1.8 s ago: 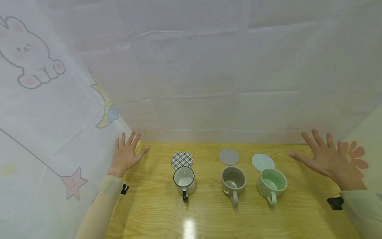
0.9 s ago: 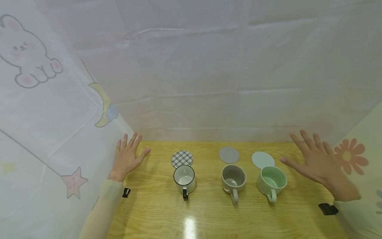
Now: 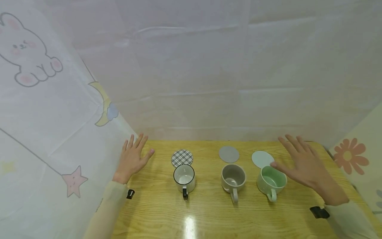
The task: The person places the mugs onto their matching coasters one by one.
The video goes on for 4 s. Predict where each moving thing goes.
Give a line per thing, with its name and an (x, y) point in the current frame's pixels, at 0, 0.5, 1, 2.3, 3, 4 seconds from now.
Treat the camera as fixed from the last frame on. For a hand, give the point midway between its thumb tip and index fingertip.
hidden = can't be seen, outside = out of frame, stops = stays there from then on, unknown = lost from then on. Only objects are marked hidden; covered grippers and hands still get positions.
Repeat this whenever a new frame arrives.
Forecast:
left hand: (154, 144) (156, 145) (156, 147) (161, 151) (165, 153) (170, 154)
right hand: (282, 151) (277, 154) (271, 160) (251, 174) (238, 184) (226, 190)

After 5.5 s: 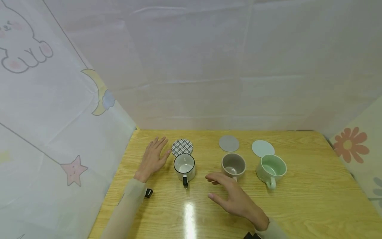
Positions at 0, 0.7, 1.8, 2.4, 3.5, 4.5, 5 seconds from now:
left hand: (172, 146) (174, 147) (174, 148) (176, 148) stops
right hand: (211, 186) (208, 186) (205, 184) (201, 187) (195, 187) (191, 184) (187, 187)

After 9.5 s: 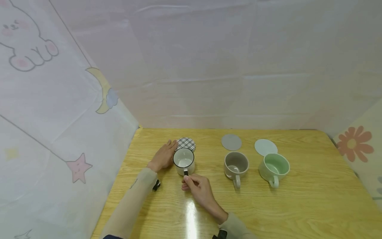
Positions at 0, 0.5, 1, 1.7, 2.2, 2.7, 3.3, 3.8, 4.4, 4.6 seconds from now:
white mug with black rim and handle: (184, 161) (185, 160) (184, 157) (186, 153) (187, 151) (186, 150) (184, 148) (184, 146) (185, 144) (184, 143)
right hand: (187, 181) (187, 178) (187, 176) (187, 172) (189, 169) (188, 168) (187, 166) (186, 164) (186, 161) (186, 160)

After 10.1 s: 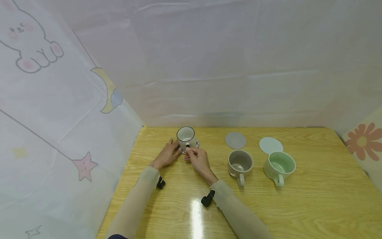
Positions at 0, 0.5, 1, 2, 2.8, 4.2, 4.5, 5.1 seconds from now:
left hand: (185, 145) (185, 145) (185, 145) (184, 144) (177, 139) (184, 133) (186, 132) (191, 132)
right hand: (190, 152) (190, 152) (189, 150) (192, 147) (193, 147) (198, 158) (198, 161) (208, 166)

